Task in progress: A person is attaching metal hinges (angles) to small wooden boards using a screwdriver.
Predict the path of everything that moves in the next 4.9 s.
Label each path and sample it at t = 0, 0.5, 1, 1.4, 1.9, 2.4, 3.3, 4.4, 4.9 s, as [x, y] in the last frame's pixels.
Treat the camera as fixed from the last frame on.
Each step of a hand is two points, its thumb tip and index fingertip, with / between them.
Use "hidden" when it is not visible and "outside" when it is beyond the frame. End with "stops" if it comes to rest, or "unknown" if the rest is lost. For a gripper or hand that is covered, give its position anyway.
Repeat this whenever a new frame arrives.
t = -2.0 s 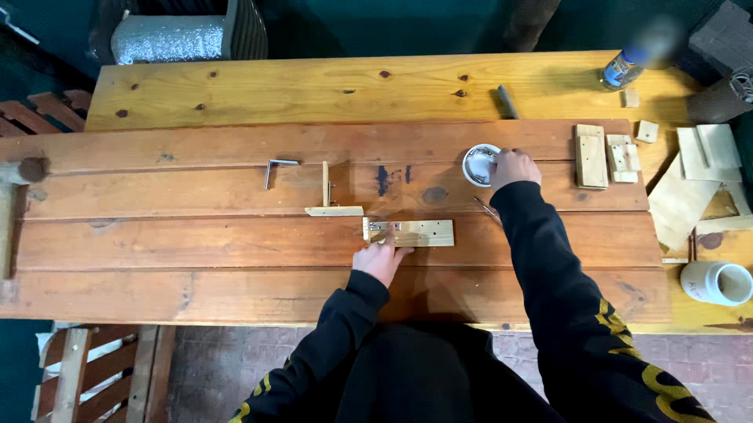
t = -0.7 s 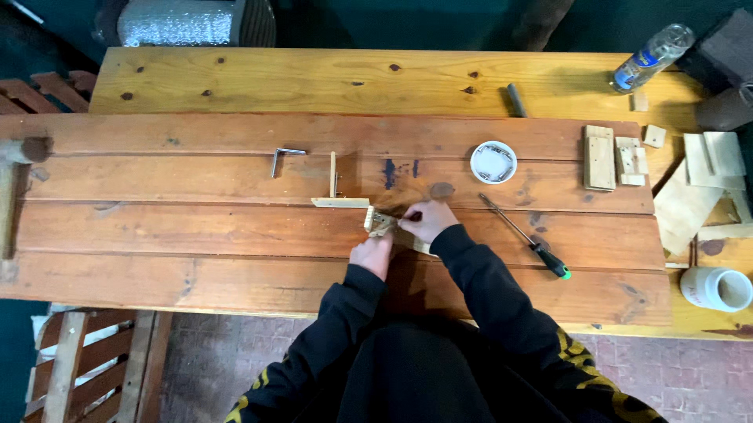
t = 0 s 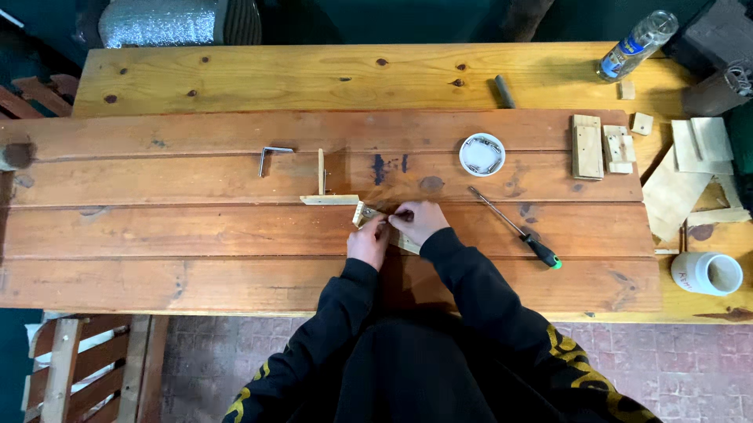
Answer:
screwdriver with black and green handle: [520, 231] [521, 232] [462, 219] [422, 213] [393, 211] [392, 203] [391, 208] hidden hidden
right hand: [392, 218]/[394, 216] [517, 255]/[537, 235] [465, 219]/[482, 201] [421, 213]/[427, 199] [402, 215]/[398, 203] [388, 206]/[392, 184] [399, 216]/[392, 206] [390, 213]/[407, 221] [394, 212]/[415, 207]

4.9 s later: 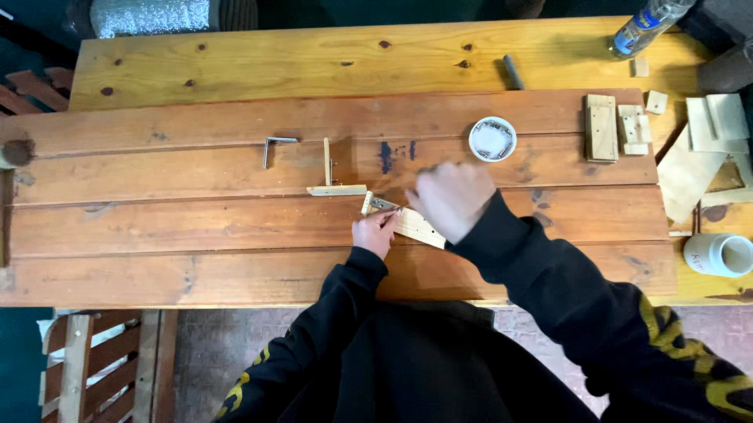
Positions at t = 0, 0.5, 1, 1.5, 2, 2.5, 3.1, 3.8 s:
wooden board with metal angle bracket: [406, 222] [407, 225] [407, 223] [429, 219] [420, 223] [408, 224] stops
screwdriver with black and green handle: hidden hidden [467, 202] [543, 215] [518, 200] stops
left hand: [396, 215]/[397, 211] [398, 216]/[398, 212] [399, 215]/[399, 219] [430, 213]/[425, 204] [424, 214]/[421, 208] [414, 229]/[414, 210] [412, 225]/[415, 208] [409, 226]/[412, 214]
right hand: [408, 200]/[429, 195] [410, 193]/[420, 203] [452, 206]/[461, 192] [522, 226]/[534, 217] [501, 152]/[498, 155] [501, 148]/[500, 151] [432, 200]/[434, 193] [424, 199]/[439, 192]

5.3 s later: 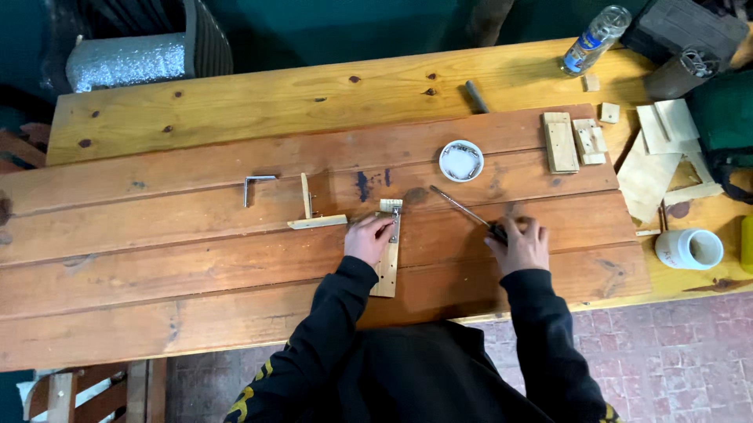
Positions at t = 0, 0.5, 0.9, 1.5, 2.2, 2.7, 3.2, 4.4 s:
screwdriver with black and green handle: [484, 222] [488, 227] [413, 223] [397, 224] [375, 217] [382, 214] [389, 215] [376, 219]
right hand: [488, 241]/[504, 220] [474, 222]/[498, 200] [425, 214]/[437, 194] [418, 216]/[428, 198] [409, 204]/[405, 199] [383, 200]/[430, 194] [411, 210]/[406, 196] [394, 196]/[419, 193]

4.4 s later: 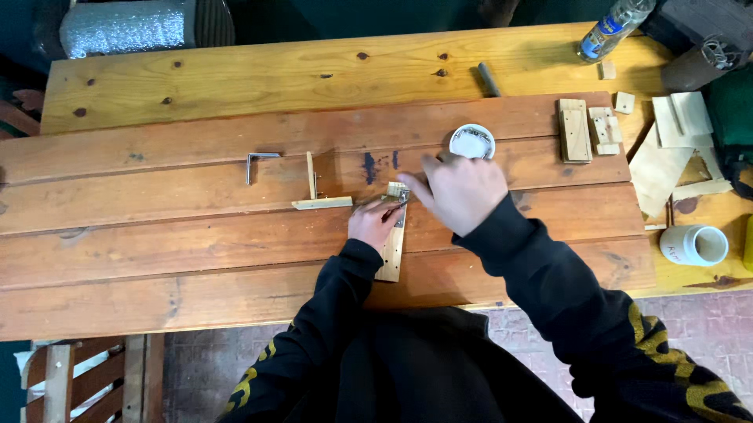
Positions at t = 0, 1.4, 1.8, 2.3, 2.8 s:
right hand: [408, 178]/[433, 176] [411, 189]/[442, 179] [428, 195]/[422, 192] [417, 197]/[427, 197] [414, 200]/[425, 200]

